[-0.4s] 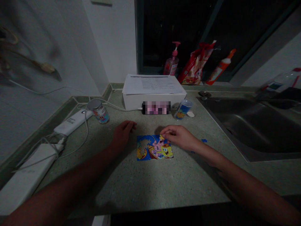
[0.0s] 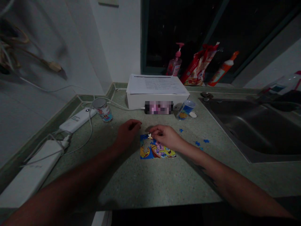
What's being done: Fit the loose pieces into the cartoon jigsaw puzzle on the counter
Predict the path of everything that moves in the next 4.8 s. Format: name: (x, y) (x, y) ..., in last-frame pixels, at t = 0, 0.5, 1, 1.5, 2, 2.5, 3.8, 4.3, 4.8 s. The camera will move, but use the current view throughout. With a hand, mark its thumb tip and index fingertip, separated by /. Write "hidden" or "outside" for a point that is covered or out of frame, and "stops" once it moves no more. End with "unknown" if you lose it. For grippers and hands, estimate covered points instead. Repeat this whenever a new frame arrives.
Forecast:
yellow jigsaw puzzle piece: (150, 136) (149, 135) (149, 135) (149, 136) (148, 141) (147, 147) (147, 149) (147, 149) (149, 144)
left hand: (140, 124)/(141, 125) (147, 135)/(147, 134) (147, 135)/(147, 134) (146, 135)/(146, 135) (141, 130)/(143, 129) (141, 130)/(143, 129) (142, 131)/(144, 130) (142, 131)/(144, 130) (146, 134)/(146, 133)
right hand: (153, 136)/(148, 134) (152, 135)/(149, 133) (152, 138)/(151, 134) (152, 138)/(151, 135) (152, 142)/(151, 140) (150, 148)/(149, 145) (150, 150)/(149, 148) (150, 151)/(149, 149) (153, 145)/(151, 143)

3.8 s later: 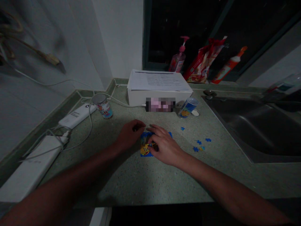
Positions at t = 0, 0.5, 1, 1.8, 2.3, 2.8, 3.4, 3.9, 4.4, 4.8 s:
yellow jigsaw puzzle piece: (147, 146) (147, 147) (149, 142) (150, 139) (151, 135) (150, 137) (150, 140) (147, 148) stops
left hand: (142, 128)/(144, 127) (143, 128)/(145, 128) (146, 131)/(147, 131) (150, 137)/(149, 135) (152, 137)/(150, 134) (149, 135)/(149, 135) (145, 129)/(145, 127) stops
right hand: (150, 147)/(149, 146) (150, 149)/(149, 147) (153, 143)/(151, 141) (153, 140)/(152, 138) (154, 137)/(154, 135) (153, 138)/(152, 135) (152, 143)/(151, 139) (149, 151)/(148, 148) (151, 147)/(148, 147) (154, 147)/(147, 149)

